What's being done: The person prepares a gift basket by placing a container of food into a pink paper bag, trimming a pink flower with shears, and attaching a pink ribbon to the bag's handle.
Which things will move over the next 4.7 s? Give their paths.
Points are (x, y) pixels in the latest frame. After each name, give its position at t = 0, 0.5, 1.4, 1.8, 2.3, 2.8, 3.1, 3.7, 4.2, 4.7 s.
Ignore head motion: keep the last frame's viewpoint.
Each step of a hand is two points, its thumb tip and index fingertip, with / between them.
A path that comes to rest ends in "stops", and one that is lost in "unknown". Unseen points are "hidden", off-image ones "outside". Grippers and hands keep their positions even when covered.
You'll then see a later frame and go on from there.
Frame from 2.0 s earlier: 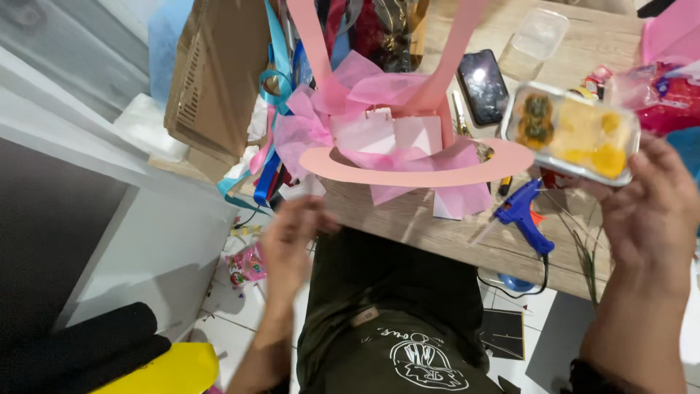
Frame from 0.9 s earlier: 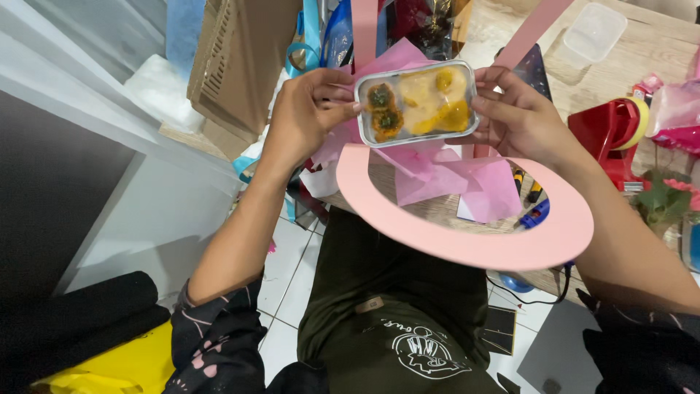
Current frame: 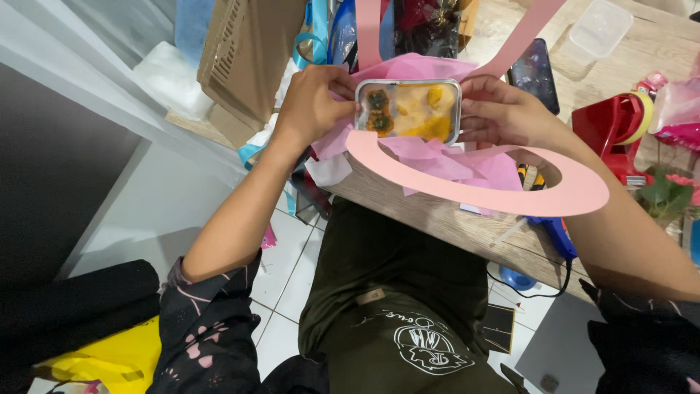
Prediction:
pink paper gift bag: (413, 142) (413, 142) (413, 142) (413, 142) (413, 142) (413, 142) (405, 133) (407, 132) (410, 135) (414, 127)
left hand: (356, 109)/(357, 96) (343, 110)/(354, 98) (400, 163)/(419, 139) (401, 165)/(418, 143) (399, 170)/(415, 153) (298, 166)/(290, 138) (325, 147)/(335, 110) (292, 143)/(279, 109) (361, 138)/(331, 26) (354, 108)/(355, 64)
right hand: (465, 107)/(460, 95) (454, 101)/(440, 99) (450, 104)/(432, 97) (446, 107)/(432, 97) (443, 95)/(428, 91) (458, 100)/(445, 93) (452, 106)/(445, 92) (541, 111)/(533, 97) (506, 171)/(542, 56) (490, 97)/(500, 55)

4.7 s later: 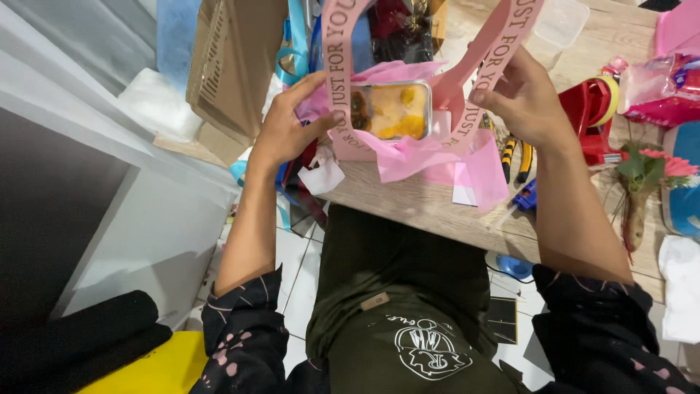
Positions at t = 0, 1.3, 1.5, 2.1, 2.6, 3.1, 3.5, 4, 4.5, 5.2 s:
left hand: (343, 113)/(339, 73) (302, 90)/(326, 119) (311, 85)/(330, 95) (321, 90)/(338, 96) (321, 94)/(337, 98) (346, 157)/(321, 50) (344, 135)/(337, 72) (345, 126)/(336, 96) (343, 93)/(345, 78) (338, 81)/(340, 77)
right hand: (470, 92)/(474, 53) (466, 101)/(462, 103) (447, 107)/(442, 102) (438, 120)/(434, 113) (437, 119)/(433, 111) (501, 184)/(517, 69) (467, 121)/(478, 97) (461, 106)/(469, 89) (473, 76)/(480, 71) (477, 74)/(482, 73)

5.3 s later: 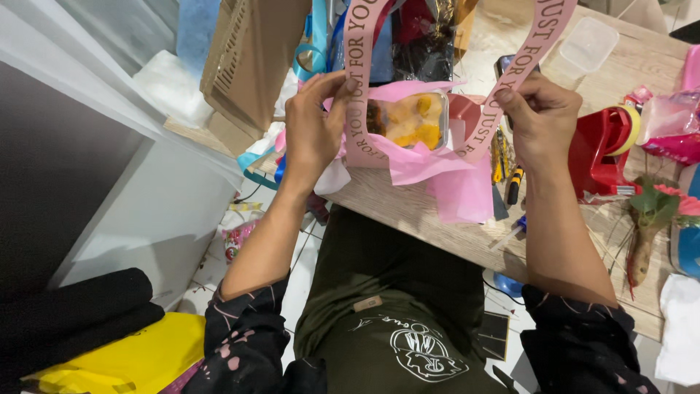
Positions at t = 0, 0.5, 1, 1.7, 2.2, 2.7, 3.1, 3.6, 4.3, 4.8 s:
pink flower with leaves: (663, 201) (663, 201) (663, 201) (663, 201) (663, 201) (663, 201) (663, 201) (663, 201) (665, 197) (635, 178)
left hand: (354, 86)/(357, 78) (352, 84)/(351, 82) (361, 88)/(357, 82) (357, 104)/(350, 75) (346, 209)/(339, 204) (386, 195)/(385, 193) (396, 203)/(392, 192) (417, 248)/(410, 229) (526, 246)/(524, 233) (582, 246)/(587, 229)
right hand: (499, 90)/(502, 89) (498, 94)/(511, 91) (503, 87)/(515, 84) (504, 123)/(521, 89) (517, 192)/(511, 196) (425, 208)/(425, 208) (420, 206)/(423, 209) (463, 265)/(461, 271) (613, 225)/(626, 231) (608, 242)/(602, 246)

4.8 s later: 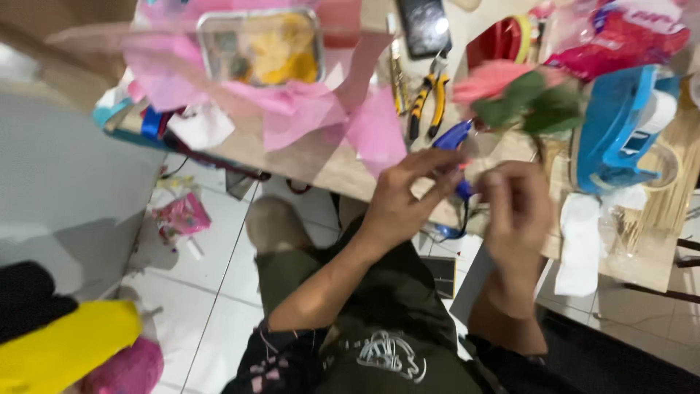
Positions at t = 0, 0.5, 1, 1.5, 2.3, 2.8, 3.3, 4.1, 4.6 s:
pink flower with leaves: (514, 96) (284, 242) (257, 206) (186, 230) (192, 259) (177, 252) (203, 239) (255, 193) (244, 213)
yellow and black cutting pliers: (429, 96) (429, 96) (427, 97) (472, 74) (314, 241) (303, 237) (330, 227) (498, 166) (489, 183)
left hand: (464, 178)/(467, 159) (323, 265)/(313, 250) (286, 222)/(287, 210) (253, 217)/(254, 209) (228, 231)/(250, 219) (232, 222)/(240, 217) (264, 214)/(270, 210) (295, 219)/(298, 204) (293, 228)/(292, 223)
right hand: (496, 172)/(490, 177) (331, 262)/(327, 267) (417, 107)/(437, 107) (446, 86)/(466, 86) (314, 255)/(310, 272) (293, 250)/(295, 260) (304, 243)/(326, 263) (479, 166)/(511, 168) (302, 242)/(295, 242)

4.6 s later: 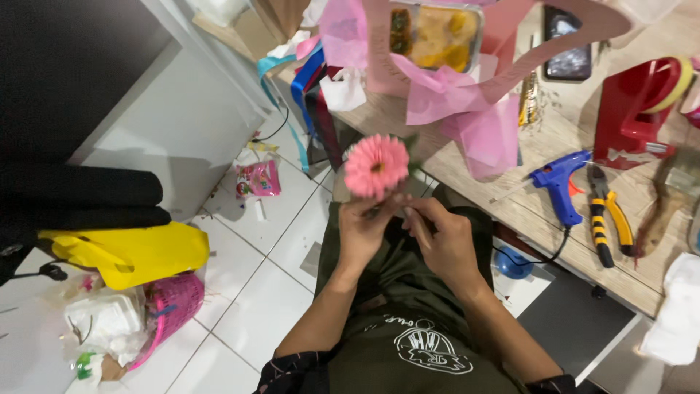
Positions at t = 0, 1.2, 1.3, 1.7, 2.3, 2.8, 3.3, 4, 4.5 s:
pink flower with leaves: (376, 167) (405, 154) (408, 155) (415, 172) (389, 167) (383, 156) (383, 177) (398, 167) (398, 164)
left hand: (407, 195)/(407, 191) (403, 184)/(399, 179) (403, 183)/(398, 179) (406, 186)/(389, 179) (387, 185)/(378, 174) (383, 177)/(375, 168) (368, 181)/(360, 176) (405, 193)/(403, 191) (405, 190)/(402, 198)
right hand: (410, 211)/(404, 208) (405, 178)/(408, 167) (407, 180)/(410, 170) (411, 182)/(414, 175) (397, 182)/(404, 173) (391, 189)/(388, 190) (397, 194)/(395, 191) (418, 195)/(426, 171) (400, 189)/(411, 179)

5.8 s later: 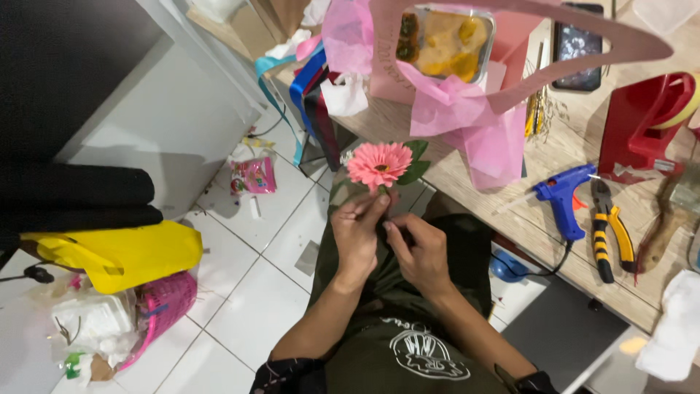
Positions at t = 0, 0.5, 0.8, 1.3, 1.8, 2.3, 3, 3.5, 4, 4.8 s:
pink flower with leaves: (381, 167) (381, 184) (397, 210) (390, 198) (408, 218) (393, 206) (425, 201) (418, 205) (412, 210) (400, 187)
left hand: (394, 193)/(388, 190) (378, 200)/(374, 199) (392, 208)/(389, 205) (386, 207)/(380, 206) (399, 222)/(391, 216) (388, 210)/(384, 198) (384, 191)/(389, 171) (390, 190)/(390, 193) (373, 195)/(369, 189) (407, 218)/(406, 210)
right hand: (387, 223)/(384, 229) (386, 223)/(386, 225) (421, 199)/(411, 192) (420, 191)/(426, 170) (450, 198)/(456, 177) (475, 171)/(477, 167) (434, 212)/(436, 203) (419, 219)/(422, 216) (423, 229)/(427, 234) (412, 219)/(410, 212)

